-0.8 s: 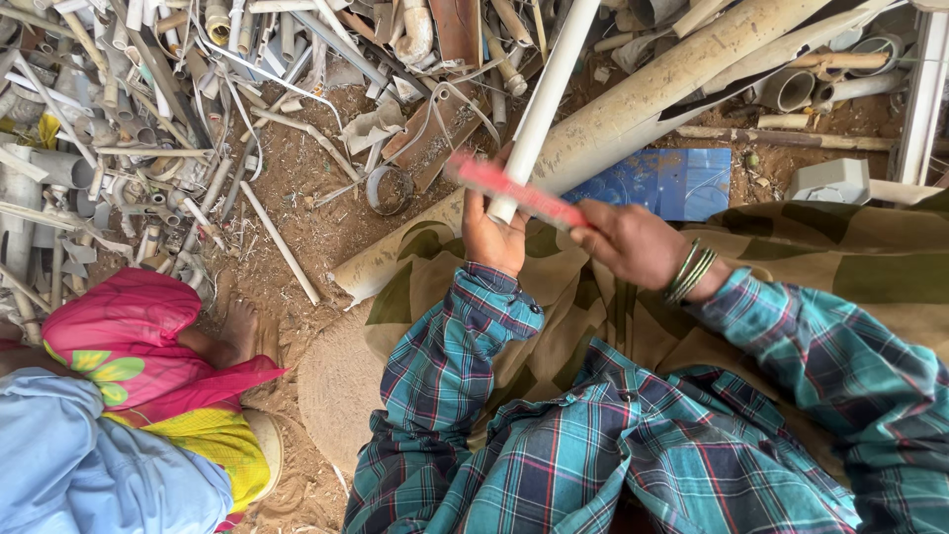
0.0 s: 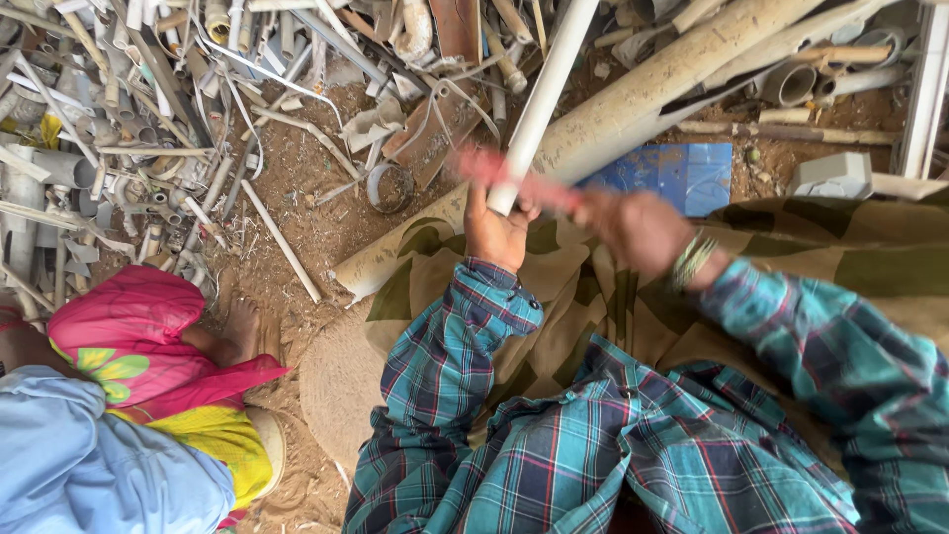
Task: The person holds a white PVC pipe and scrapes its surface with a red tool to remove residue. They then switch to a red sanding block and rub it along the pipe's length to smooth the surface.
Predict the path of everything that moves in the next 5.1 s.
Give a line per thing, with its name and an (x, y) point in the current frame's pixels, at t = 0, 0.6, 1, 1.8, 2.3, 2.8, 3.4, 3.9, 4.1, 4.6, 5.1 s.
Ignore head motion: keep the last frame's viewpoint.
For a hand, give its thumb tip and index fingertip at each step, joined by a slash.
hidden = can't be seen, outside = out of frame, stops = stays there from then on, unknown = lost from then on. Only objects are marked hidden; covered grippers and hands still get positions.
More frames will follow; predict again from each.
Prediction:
flat red scraping tool: (520, 182) (535, 164) (518, 184) (539, 139) (588, 82) (518, 179) (544, 119) (545, 87) (510, 164) (524, 135) (515, 156)
left hand: (477, 170)/(504, 163) (484, 167)/(513, 158) (489, 165)/(518, 160) (502, 162)/(532, 163) (493, 165)/(530, 180) (465, 163)/(518, 162) (451, 171)/(516, 142) (498, 166)/(530, 154) (478, 166)/(516, 149) (445, 175)/(504, 135) (466, 170)/(503, 134)
right hand: (581, 211)/(589, 204) (588, 194)/(585, 183) (586, 206)/(578, 205) (589, 185)/(590, 164) (605, 161)/(599, 122) (595, 173)/(580, 143) (599, 156)/(586, 127) (593, 160)/(585, 123) (575, 198)/(559, 155) (575, 214)/(554, 160) (580, 200)/(560, 151)

